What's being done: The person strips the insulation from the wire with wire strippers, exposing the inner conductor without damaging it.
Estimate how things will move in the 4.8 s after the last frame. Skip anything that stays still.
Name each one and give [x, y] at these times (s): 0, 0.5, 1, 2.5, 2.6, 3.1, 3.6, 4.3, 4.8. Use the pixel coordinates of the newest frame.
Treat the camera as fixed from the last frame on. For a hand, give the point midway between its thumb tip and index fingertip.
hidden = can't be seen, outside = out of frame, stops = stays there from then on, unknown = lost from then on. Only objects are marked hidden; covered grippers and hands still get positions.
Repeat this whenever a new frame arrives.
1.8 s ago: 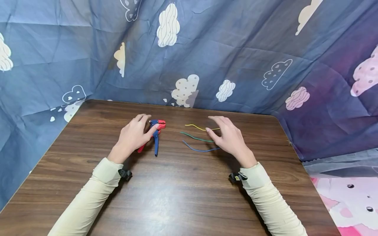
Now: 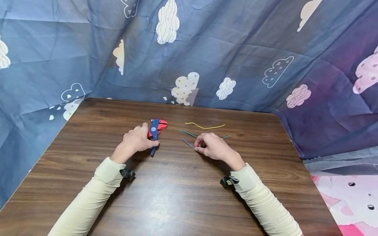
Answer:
red and blue wire stripper: [154, 132] [154, 132] [152, 129] [168, 131] [168, 130] [169, 132] stops
blue wire: [194, 148] [194, 148] [194, 149] [195, 117] [196, 117] [197, 118] [194, 120] stops
left hand: [159, 138] [159, 141] [158, 135] [175, 131] [176, 132] [176, 133] stops
right hand: [201, 148] [201, 149] [201, 149] [202, 116] [203, 117] [202, 118] [201, 119] stops

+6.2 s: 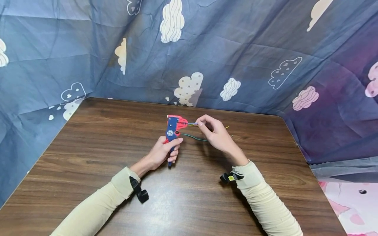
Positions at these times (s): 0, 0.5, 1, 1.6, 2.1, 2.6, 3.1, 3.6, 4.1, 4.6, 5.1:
left hand: [184, 145] [183, 149] [187, 147] [180, 138] [180, 139] [180, 139] [177, 138] [176, 138] [182, 139] stops
right hand: [202, 124] [200, 126] [199, 126] [201, 125] [200, 126] [200, 126] [200, 127] [199, 126] [200, 125] [199, 126] [202, 133]

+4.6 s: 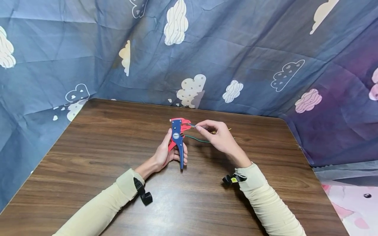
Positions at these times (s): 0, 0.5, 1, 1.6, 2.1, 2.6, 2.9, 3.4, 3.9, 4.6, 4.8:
blue wire: [196, 127] [199, 132] [195, 147] [194, 148] [203, 152] stops
green wire: [206, 142] [206, 142] [206, 142] [206, 142] [206, 142] [192, 138] [192, 139] [196, 132] [198, 127] stops
right hand: [202, 128] [205, 134] [203, 149] [201, 150] [202, 141] [200, 139] [201, 141] [205, 132] [208, 127] stops

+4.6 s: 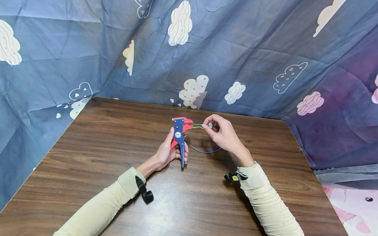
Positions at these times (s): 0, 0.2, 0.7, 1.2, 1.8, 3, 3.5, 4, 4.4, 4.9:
left hand: [187, 139] [186, 139] [187, 139] [187, 139] [186, 139] [190, 149] [188, 148] [190, 147] [194, 146] [194, 145]

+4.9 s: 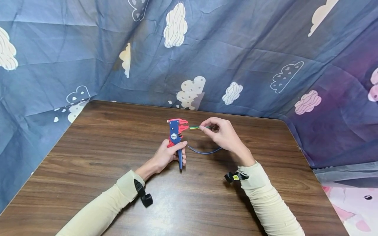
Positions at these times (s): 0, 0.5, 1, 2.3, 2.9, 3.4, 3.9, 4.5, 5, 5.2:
green wire: [201, 127] [199, 132] [197, 140] [205, 144] stops
yellow wire: [196, 128] [196, 128] [196, 128] [196, 128] [199, 129] [198, 129] [199, 124] [204, 117] [198, 125] [198, 125]
right hand: [207, 128] [206, 133] [204, 141] [209, 134] [208, 130] [207, 131] [212, 126] [214, 121] [207, 126] [207, 126]

